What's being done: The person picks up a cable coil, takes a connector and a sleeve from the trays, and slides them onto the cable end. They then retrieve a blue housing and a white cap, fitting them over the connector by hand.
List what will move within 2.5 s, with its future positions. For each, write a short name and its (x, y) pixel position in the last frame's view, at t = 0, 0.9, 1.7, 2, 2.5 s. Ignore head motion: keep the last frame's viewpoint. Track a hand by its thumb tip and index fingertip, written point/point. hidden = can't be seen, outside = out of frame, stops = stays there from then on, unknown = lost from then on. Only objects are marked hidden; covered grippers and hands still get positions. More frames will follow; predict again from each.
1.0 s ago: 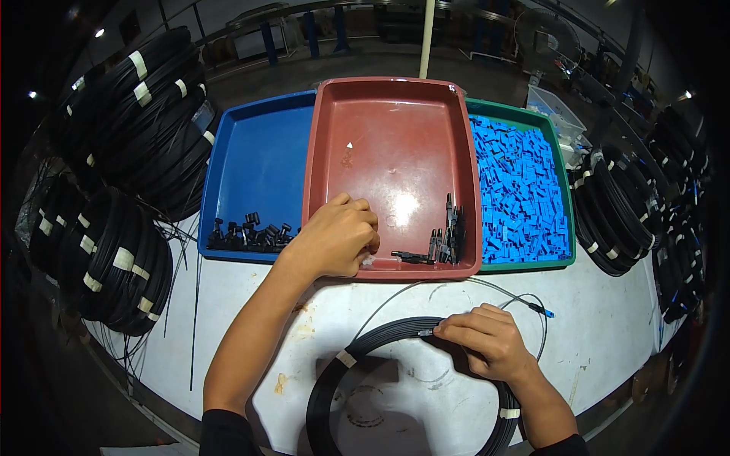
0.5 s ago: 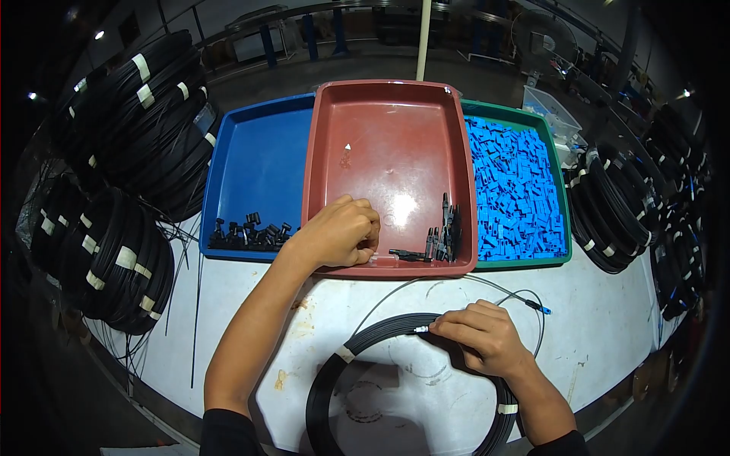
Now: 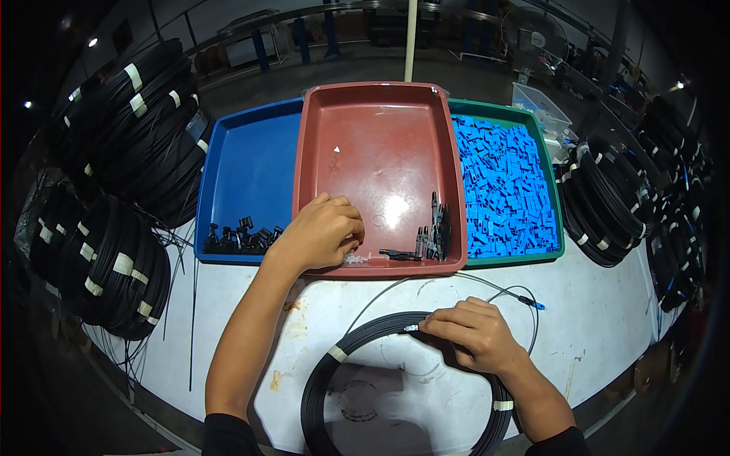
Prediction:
black cable coil with connector: (406, 393) (406, 393) (418, 414) stops
left hand: (352, 247)/(355, 240) (373, 253)/(373, 249) (408, 304)/(404, 295) (403, 311)/(401, 300) (402, 314)/(404, 306)
right hand: (442, 336)/(424, 325) (441, 337)/(423, 326) (446, 326)/(438, 314) (448, 322)/(445, 307) (446, 321)/(447, 307)

